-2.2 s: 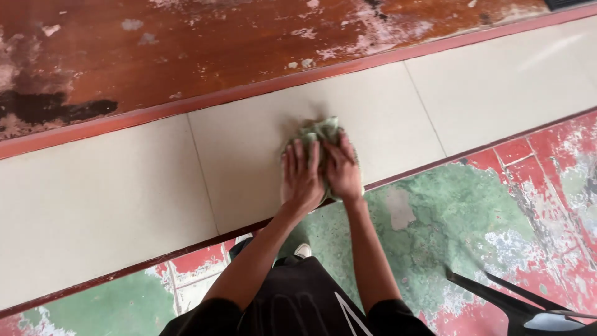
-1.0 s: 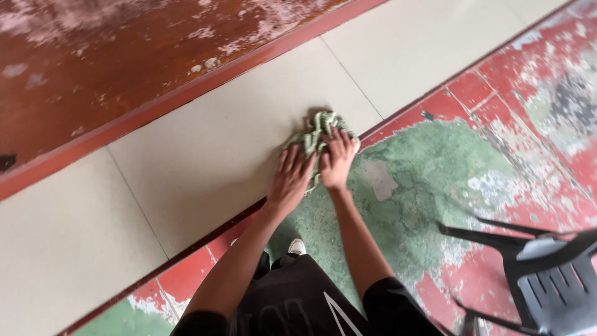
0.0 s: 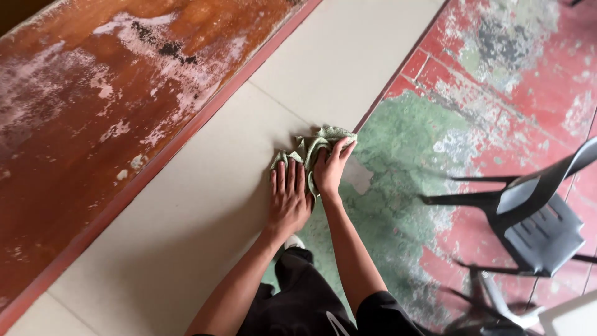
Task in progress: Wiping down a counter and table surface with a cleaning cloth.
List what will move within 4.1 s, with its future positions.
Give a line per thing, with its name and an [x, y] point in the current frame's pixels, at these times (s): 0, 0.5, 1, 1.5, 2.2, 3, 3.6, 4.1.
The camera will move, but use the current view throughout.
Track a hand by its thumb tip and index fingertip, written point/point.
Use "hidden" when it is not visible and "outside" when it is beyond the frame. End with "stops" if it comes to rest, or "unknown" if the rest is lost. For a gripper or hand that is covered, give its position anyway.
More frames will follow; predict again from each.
green cleaning cloth: [312, 157] [302, 151] [216, 228] [276, 167] [176, 198] [181, 174] [259, 96] [190, 164]
left hand: [312, 194]/[300, 164] [303, 187]/[285, 162] [212, 266]/[184, 248] [260, 199]/[256, 173] [158, 228]/[147, 204] [163, 179]/[153, 178] [243, 98]/[237, 90] [191, 182]/[176, 166]
right hand: [325, 148]/[349, 134] [310, 142]/[323, 117] [225, 215]/[208, 189] [270, 176]/[274, 149] [180, 192]/[164, 173] [195, 153]/[190, 141] [265, 79]/[263, 72] [201, 153]/[192, 140]

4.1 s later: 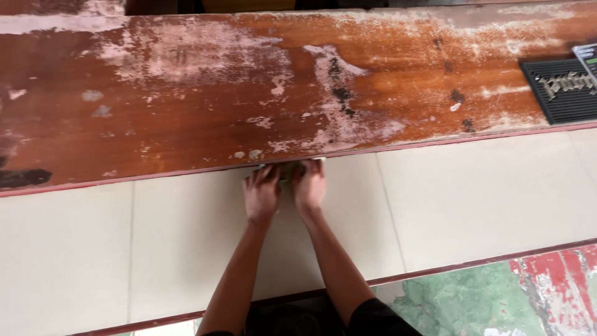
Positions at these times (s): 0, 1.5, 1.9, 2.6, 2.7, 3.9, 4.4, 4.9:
green cleaning cloth: [287, 174] [347, 205] [348, 173] [300, 237] [251, 245] [280, 189] [328, 214] [366, 184]
left hand: [276, 186]/[277, 167] [341, 234]/[332, 207] [340, 187]/[341, 167] [290, 261]/[276, 226] [247, 269]/[225, 236] [279, 207]/[264, 175] [335, 233]/[329, 206] [360, 205]/[364, 182]
right hand: [301, 173]/[304, 159] [349, 232]/[364, 197] [347, 186]/[361, 155] [299, 252]/[307, 217] [256, 263]/[260, 224] [290, 210]/[293, 185] [349, 229]/[351, 214] [371, 202]/[375, 188]

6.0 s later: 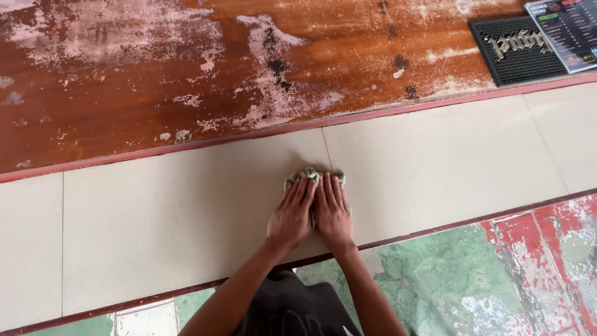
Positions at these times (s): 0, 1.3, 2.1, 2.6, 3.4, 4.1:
green cleaning cloth: [314, 189] [309, 174] [310, 175] [281, 146] [243, 149] [208, 170]
left hand: [310, 206]/[312, 179] [305, 188]/[304, 162] [304, 192]/[304, 166] [279, 162]/[278, 139] [240, 163]/[239, 139] [202, 186]/[200, 161]
right hand: [317, 202]/[320, 178] [317, 182]/[318, 158] [314, 185]/[319, 160] [285, 155]/[289, 133] [248, 157]/[257, 132] [214, 178]/[222, 155]

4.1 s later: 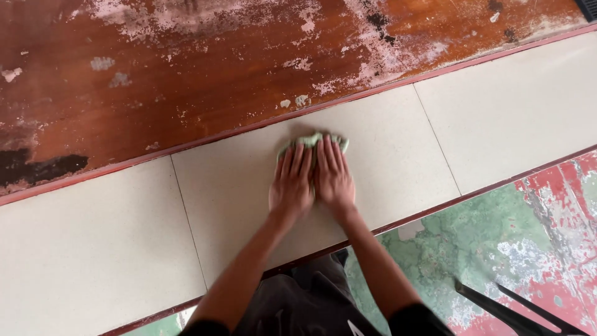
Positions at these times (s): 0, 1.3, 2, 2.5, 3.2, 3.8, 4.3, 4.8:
green cleaning cloth: [313, 157] [294, 219] [236, 234] [168, 177] [288, 153] [246, 170] [247, 173] [220, 220]
left hand: [310, 174]/[307, 148] [299, 233]/[286, 208] [242, 251]/[226, 225] [171, 188]/[155, 171] [290, 159]/[282, 139] [358, 237]/[364, 221] [306, 218]/[301, 193] [219, 233]/[205, 213]
right hand: [319, 165]/[324, 140] [301, 226]/[295, 200] [251, 241]/[241, 217] [183, 181]/[165, 169] [297, 160]/[295, 143] [257, 164]/[248, 149] [259, 166]/[251, 151] [236, 233]/[227, 217]

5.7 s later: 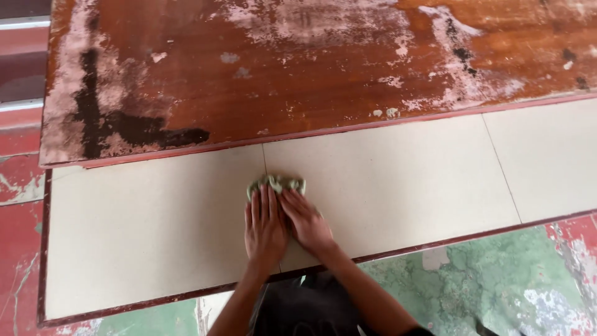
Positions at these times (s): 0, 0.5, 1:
green cleaning cloth: [278, 198] [319, 212] [432, 160]
left hand: [282, 214]/[269, 189] [323, 226]/[314, 199] [431, 174]/[429, 151]
right hand: [294, 215]/[282, 197] [329, 233]/[328, 210] [439, 175]/[445, 159]

